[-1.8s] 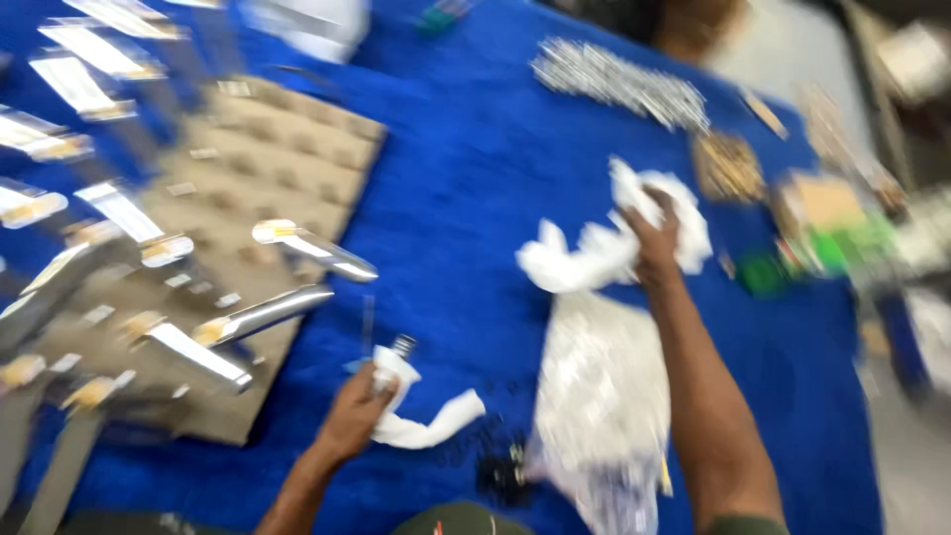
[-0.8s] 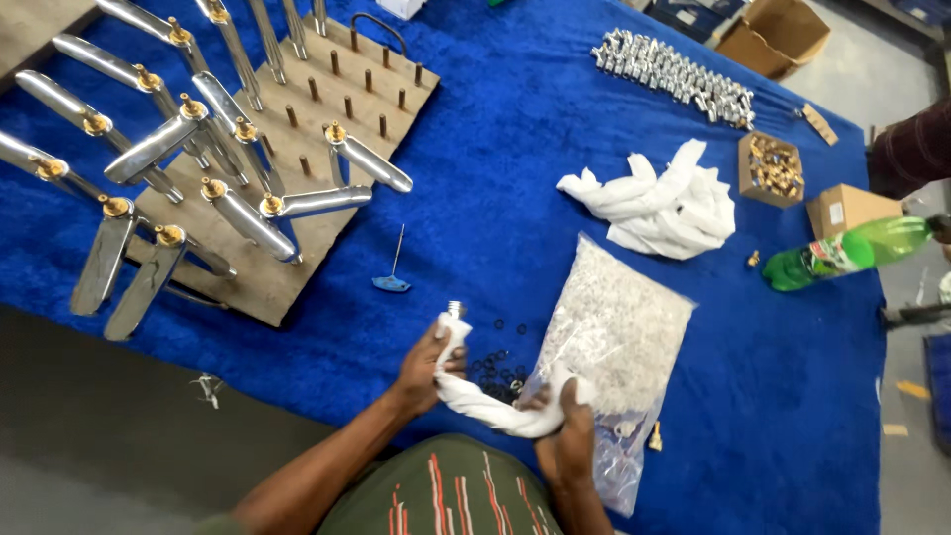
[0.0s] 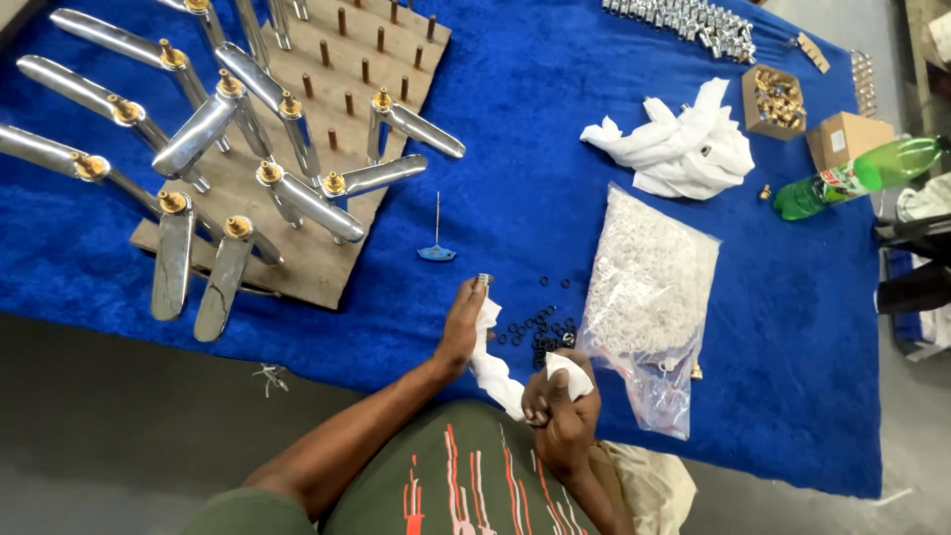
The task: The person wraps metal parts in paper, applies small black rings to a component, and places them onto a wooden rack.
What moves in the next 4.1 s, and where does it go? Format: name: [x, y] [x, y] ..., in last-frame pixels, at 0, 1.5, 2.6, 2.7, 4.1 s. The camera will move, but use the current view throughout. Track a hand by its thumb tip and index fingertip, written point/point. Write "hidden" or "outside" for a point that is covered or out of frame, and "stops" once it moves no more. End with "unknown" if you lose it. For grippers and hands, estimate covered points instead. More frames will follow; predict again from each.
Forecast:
chrome metal tube: [484, 284] [485, 330] [465, 310] [460, 310] [469, 320]
white paper sleeve: [502, 386] [421, 414] [394, 392] [388, 393] [373, 390]
left hand: [481, 292]/[491, 284] [486, 328]/[494, 338] [464, 307]/[474, 325] [459, 307]/[470, 325] [485, 339]/[480, 343]
right hand: [564, 374]/[550, 360] [569, 324]/[571, 319] [551, 339]/[549, 331] [553, 337]/[551, 327] [498, 343]/[495, 334]

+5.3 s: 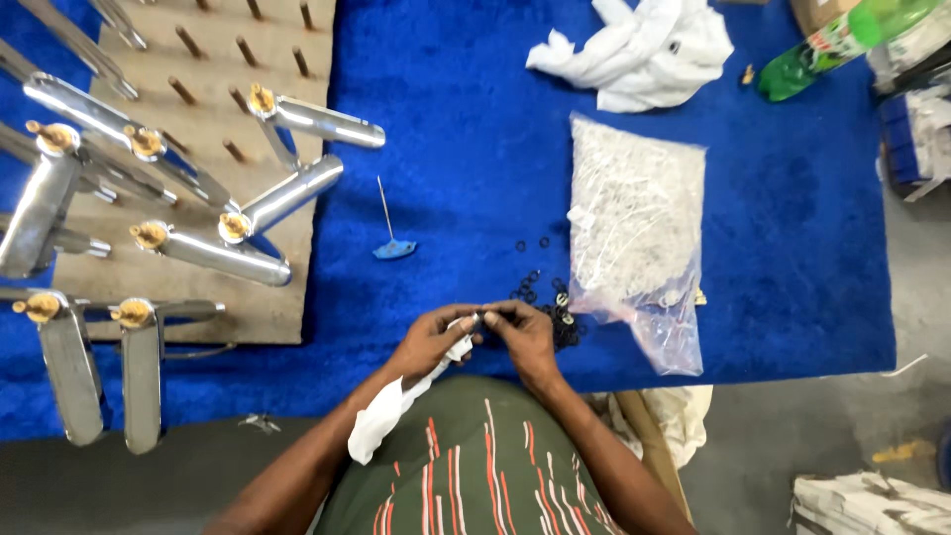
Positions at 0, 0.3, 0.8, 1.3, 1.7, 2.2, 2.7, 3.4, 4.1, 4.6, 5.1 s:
chrome metal tube: [470, 322] [471, 328] [463, 328] [447, 312] [427, 346] [391, 332] [391, 340] [391, 331] [410, 332] [403, 331] [415, 325]
white paper sleeve: [392, 404] [400, 404] [398, 408] [419, 396] [436, 379] [414, 349] [417, 348] [418, 339] [463, 371] [452, 366] [474, 398]
small black rubber ring: [481, 317] [479, 324] [475, 321] [469, 309] [426, 340] [388, 327] [386, 337] [388, 328] [407, 329] [400, 327] [412, 321]
left hand: [470, 320]/[481, 312] [474, 327]/[477, 318] [468, 325]/[466, 320] [447, 315]/[442, 307] [432, 339]/[434, 334] [398, 314]/[396, 313] [395, 332]/[398, 331] [390, 322]/[393, 317] [421, 326]/[421, 325] [412, 324]/[414, 322] [424, 316]/[428, 316]
right hand: [488, 316]/[486, 310] [483, 328]/[488, 320] [474, 326]/[484, 320] [481, 313]/[485, 304] [589, 247]/[590, 244] [584, 252]/[588, 248] [571, 256]/[575, 254] [570, 252]/[573, 250] [580, 249]/[585, 247] [576, 245]/[582, 243] [577, 241]/[582, 242]

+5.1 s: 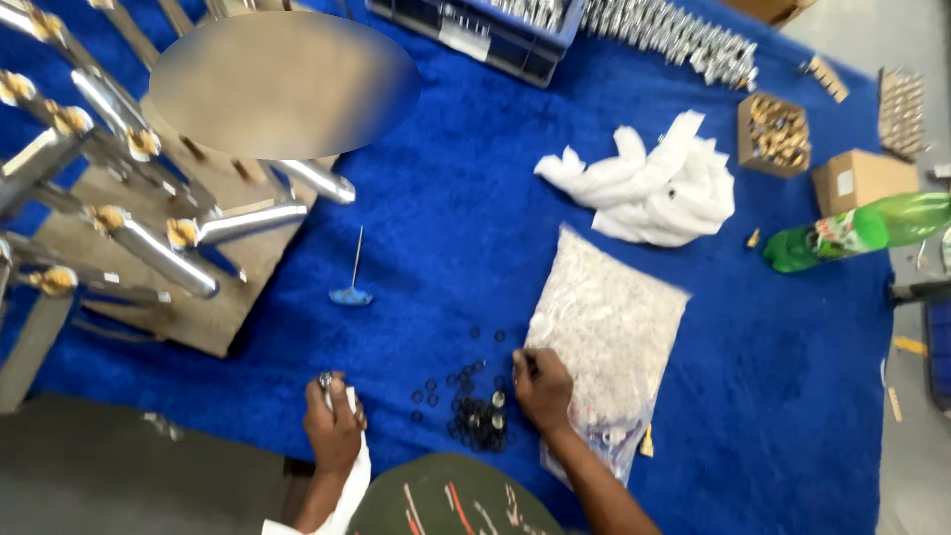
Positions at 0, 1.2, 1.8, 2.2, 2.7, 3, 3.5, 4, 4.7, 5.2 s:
white paper sleeve: [354, 483] outside outside [326, 528] [353, 487] [353, 488] [351, 487] outside outside [353, 506]
small black rubber ring: hidden hidden [481, 368] [488, 369] [491, 366] [487, 368] [491, 360] [492, 366] [499, 358] [515, 334]
right hand: [518, 354]/[524, 356] [456, 383]/[457, 374] [491, 370]/[483, 363] [489, 375]/[488, 365] [497, 364]/[492, 361] [492, 374]/[488, 361] [500, 360]/[490, 355] [503, 363]/[498, 359] [505, 360]/[500, 347] [504, 356]/[502, 348]

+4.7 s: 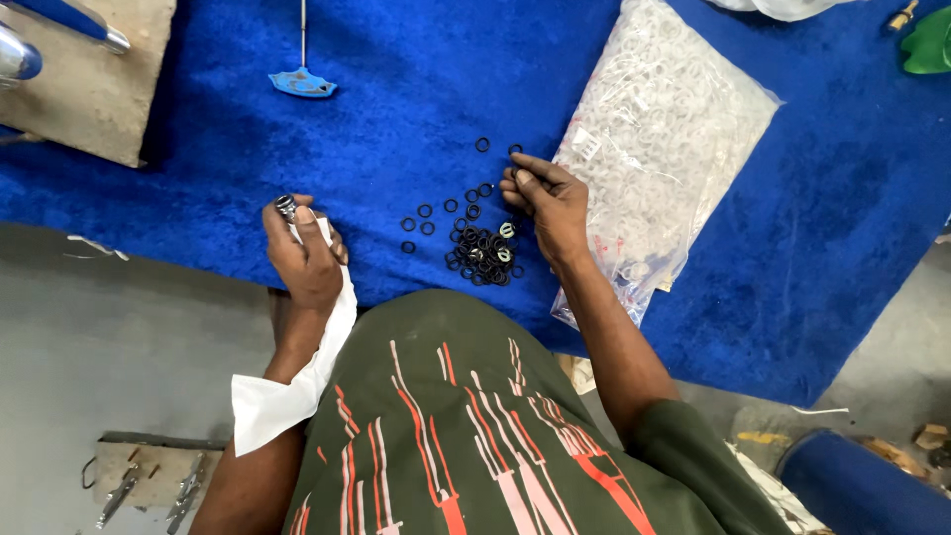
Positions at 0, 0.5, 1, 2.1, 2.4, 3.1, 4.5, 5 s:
chrome metal tube: [287, 211] [293, 210] [291, 207] [290, 207] [290, 207] [288, 213] hidden [443, 265]
white paper sleeve: [315, 372] [340, 336] [340, 261] [341, 262] [342, 261] [338, 260] [325, 351] [357, 373]
small black rubber ring: [285, 207] [287, 204] [288, 202] [288, 202] [288, 201] [287, 208] hidden [446, 262]
small black rubber ring: [513, 171] [538, 141] [573, 99] [789, 9] [771, 5] [754, 65] hidden [454, 251]
left hand: [304, 207]/[308, 203] [318, 207]/[309, 195] [308, 207]/[313, 201] [308, 204]/[313, 200] [307, 204]/[311, 198] [304, 204]/[310, 199] [378, 218]/[395, 196] [440, 273]/[449, 249]
right hand: [521, 173]/[516, 156] [520, 168]/[517, 157] [581, 95]/[584, 90] [822, 18]/outside [783, 20]/outside [780, 52]/[780, 49] [463, 219]/[457, 208] [467, 254]/[465, 243]

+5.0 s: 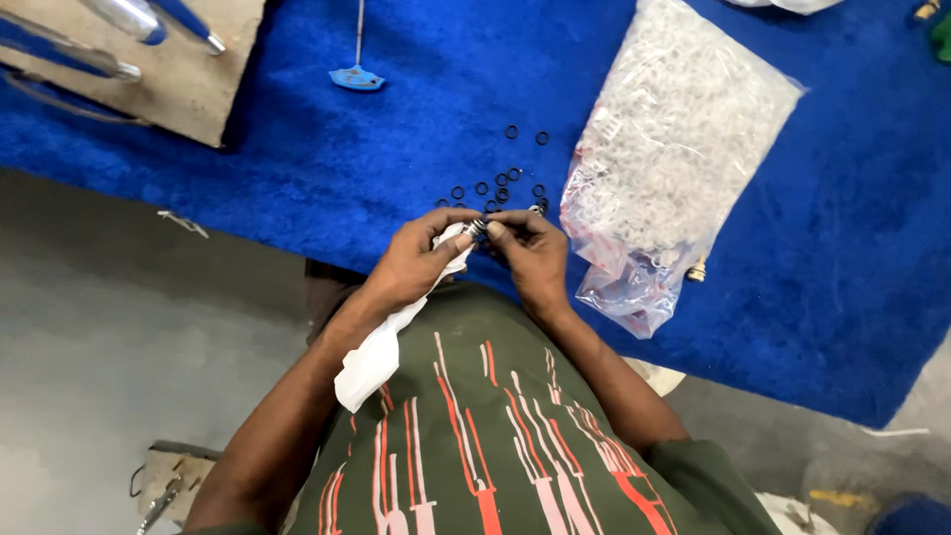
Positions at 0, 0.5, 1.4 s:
chrome metal tube: [473, 232] [471, 237] [457, 216]
small black rubber ring: [475, 229] [474, 234] [458, 215]
small black rubber ring: [483, 224] [481, 229] [460, 210]
left hand: [469, 237]/[479, 219] [472, 243]/[474, 226] [453, 218]/[458, 203]
right hand: [495, 226]/[494, 218] [486, 239]/[488, 224] [503, 256]/[505, 246]

